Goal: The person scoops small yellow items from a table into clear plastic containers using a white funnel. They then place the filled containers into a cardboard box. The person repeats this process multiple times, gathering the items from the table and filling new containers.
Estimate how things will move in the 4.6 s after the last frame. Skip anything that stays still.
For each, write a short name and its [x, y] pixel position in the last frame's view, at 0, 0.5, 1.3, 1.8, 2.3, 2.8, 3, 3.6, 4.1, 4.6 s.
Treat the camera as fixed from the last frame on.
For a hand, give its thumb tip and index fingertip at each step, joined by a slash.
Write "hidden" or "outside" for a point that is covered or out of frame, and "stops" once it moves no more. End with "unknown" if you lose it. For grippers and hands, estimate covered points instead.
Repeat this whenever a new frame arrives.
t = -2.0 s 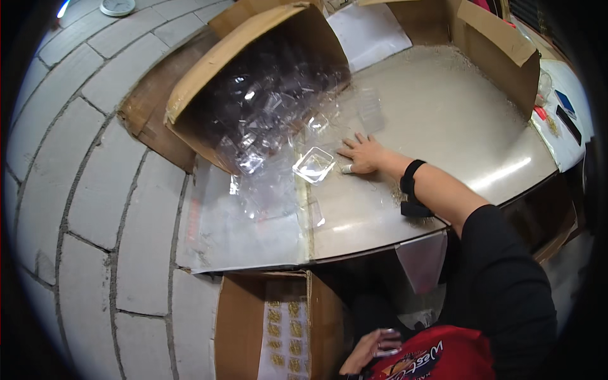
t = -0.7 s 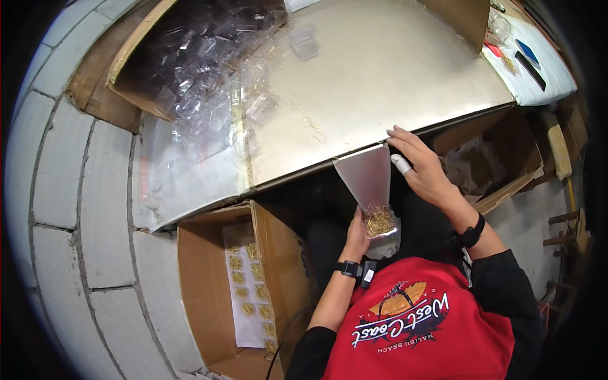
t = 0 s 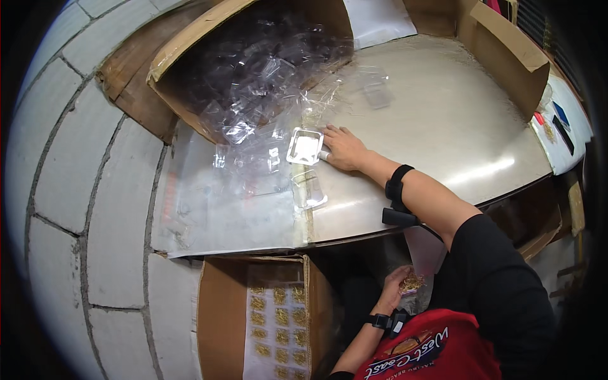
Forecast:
clear plastic container: [410, 284] [413, 284] [418, 278] [415, 294] [412, 288] [410, 285] [408, 287] [403, 289] [339, 305] [237, 360]
bunch of small gold pins: [410, 283] [412, 282] [415, 276] [409, 292] [402, 284] [403, 279] [401, 282] [393, 284] [336, 293] [239, 358]
left hand: [405, 268]/[414, 266] [407, 269]/[415, 266] [404, 257]/[415, 254] [407, 280]/[416, 281] [393, 273]/[406, 264] [392, 273]/[407, 267] [393, 273]/[406, 267] [389, 275]/[399, 269] [308, 299]/[328, 295] [225, 361]/[227, 359]
right hand: [325, 154]/[318, 134] [351, 158]/[342, 141] [435, 264]/[423, 254] [444, 284]/[437, 273] [417, 299]/[410, 272] [435, 286]/[431, 255] [427, 293]/[421, 268] [419, 307]/[408, 285] [426, 283]/[416, 273] [422, 258]/[403, 253]

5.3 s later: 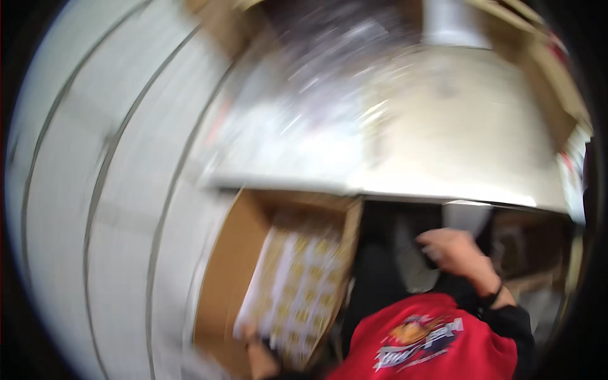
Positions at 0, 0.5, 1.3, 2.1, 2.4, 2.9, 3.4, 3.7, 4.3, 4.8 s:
clear plastic container: hidden hidden hidden hidden hidden hidden hidden hidden [434, 102] [429, 203]
bunch of small gold pins: hidden hidden hidden [426, 83] [450, 121] [459, 143] [444, 141] [463, 157] [472, 157] [477, 164]
empty clear plastic container: hidden [436, 73] [436, 73] [419, 76] [468, 101] [490, 115] stops
left hand: [242, 284]/[236, 280] [346, 191]/[343, 176] [457, 108]/[451, 82] [377, 113]/[392, 103] [411, 135]/[411, 116] [416, 138]/[419, 124] [422, 183]/[422, 173] [399, 166]/[393, 154] [447, 122]/[429, 108] [402, 179]/[431, 177]
right hand: [436, 252]/[424, 240] [515, 133]/[517, 115] [467, 62]/[474, 56] [423, 104]/[414, 84] [444, 138]/[445, 116] [458, 166]/[455, 143] [442, 154]/[440, 131] [467, 167]/[466, 143] [465, 166]/[466, 143] [488, 152]/[489, 132]

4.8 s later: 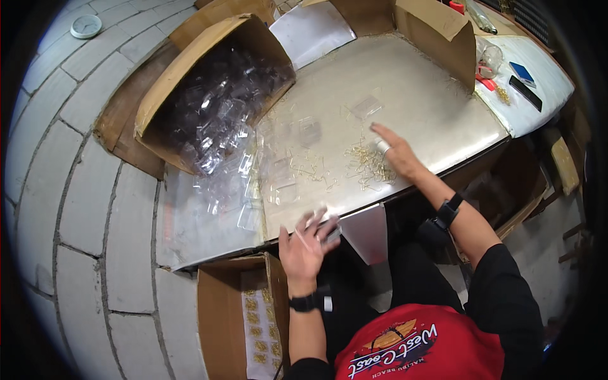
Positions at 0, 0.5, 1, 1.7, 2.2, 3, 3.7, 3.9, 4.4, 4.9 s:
clear plastic container: [318, 233] [373, 275] [386, 268] [379, 274] [374, 273] [373, 271] [376, 267] [385, 266] [382, 280] [373, 283]
bunch of small gold pins: [372, 163] [357, 203] [385, 267] [379, 273] [375, 273] [372, 269] [376, 267] [385, 266] [381, 280] [373, 283]
left hand: [282, 228]/[310, 212] [359, 258]/[370, 256] [366, 255]/[380, 254] [365, 263]/[376, 261] [371, 266]/[372, 262] [372, 269]/[374, 262] [360, 254]/[372, 250] [367, 250]/[381, 249] [370, 264]/[384, 264] [366, 274]/[370, 271]
right hand: [377, 147]/[373, 125] [351, 195]/[339, 174] [389, 235]/[369, 223] [318, 163]/[319, 142] [358, 131]/[345, 112] [343, 121]/[344, 105] [345, 203]/[327, 188] [368, 236]/[350, 219] [388, 281]/[375, 275] [452, 97]/[449, 77]

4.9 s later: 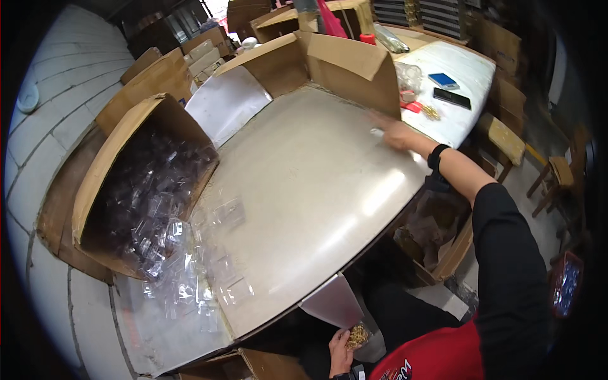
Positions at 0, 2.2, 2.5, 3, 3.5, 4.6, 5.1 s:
clear plastic container: [358, 337] [348, 351] [350, 343] [356, 339] [358, 340] [356, 340] [349, 339]
bunch of small gold pins: [358, 337] [347, 352] [349, 343] [354, 339] [357, 340] [355, 341] [347, 342]
left hand: [347, 332]/[350, 328] [326, 339]/[339, 331] [331, 342]/[338, 334] [336, 339]/[341, 331] [340, 337]/[347, 329] [334, 341]/[343, 329] [351, 348]/[339, 327]
right hand: [378, 135]/[371, 115] [364, 355]/[345, 351] [370, 327]/[358, 315] [362, 326]/[361, 323] [368, 325]/[359, 322] [367, 330]/[358, 323] [372, 345]/[348, 337]

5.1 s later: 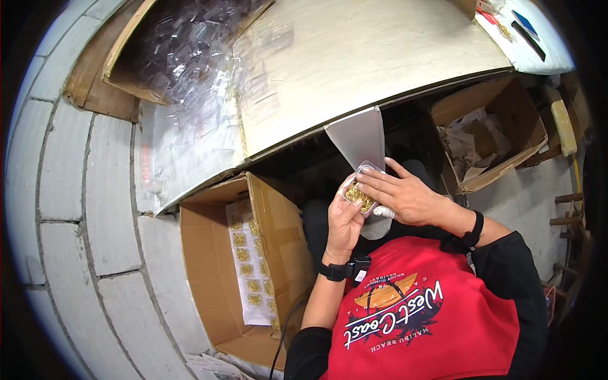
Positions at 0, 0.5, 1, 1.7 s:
left hand: [361, 201]/[356, 175] [347, 191]/[353, 178] [354, 191]/[360, 184] [336, 190]/[350, 181]
right hand: [382, 210]/[362, 187] [390, 206]/[380, 191] [388, 198]/[382, 192] [379, 220]/[354, 193]

